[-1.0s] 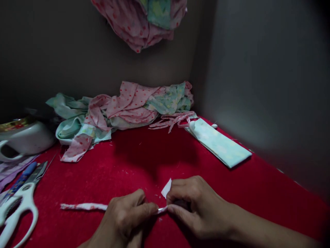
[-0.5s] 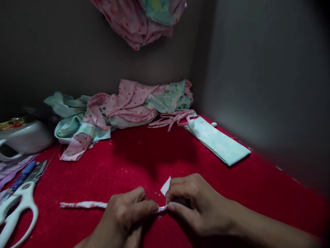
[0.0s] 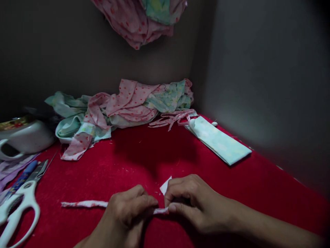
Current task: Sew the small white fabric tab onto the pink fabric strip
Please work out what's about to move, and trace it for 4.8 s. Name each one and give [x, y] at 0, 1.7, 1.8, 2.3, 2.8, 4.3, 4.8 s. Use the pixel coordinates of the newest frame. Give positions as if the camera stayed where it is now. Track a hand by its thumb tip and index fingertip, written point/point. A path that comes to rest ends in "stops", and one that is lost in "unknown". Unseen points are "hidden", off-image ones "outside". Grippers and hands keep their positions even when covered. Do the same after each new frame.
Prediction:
pale pink patterned fabric strip: [105, 205] [115, 201] [113, 200] [110, 201] [111, 200] [118, 204] [120, 202]
small white fabric tab: [165, 187] [161, 199] [162, 198] [163, 199] [163, 199] [172, 212] [168, 227]
left hand: [150, 206]/[161, 216] [156, 216]/[164, 219] [150, 212]/[161, 214] [146, 211]/[160, 206] [148, 212]/[160, 210] [159, 221]/[167, 221] unknown
right hand: [170, 210]/[166, 215] [168, 209]/[162, 215] [167, 207]/[163, 212] [172, 206]/[173, 211] [172, 206]/[170, 211] [166, 215]/[160, 221] [164, 213]/[155, 224]

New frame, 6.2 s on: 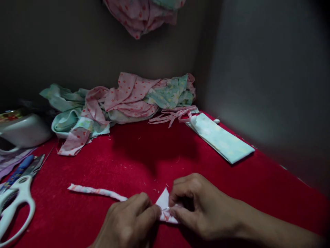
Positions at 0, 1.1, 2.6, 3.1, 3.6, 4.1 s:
pale pink patterned fabric strip: [118, 197] [116, 195] [116, 200] [128, 200] [132, 167] [144, 169]
small white fabric tab: [164, 203] [164, 206] [167, 217] [168, 211] [171, 211] [165, 193]
sewing needle with thread: [165, 209] [166, 214] hidden hidden hidden [145, 184]
left hand: [148, 215]/[157, 222] [152, 217]/[169, 232] unknown
right hand: [179, 212]/[172, 218] [173, 217]/[168, 226] [160, 206]/[158, 212] [166, 202]/[168, 203] [156, 195]/[161, 195] [170, 174]/[170, 180]

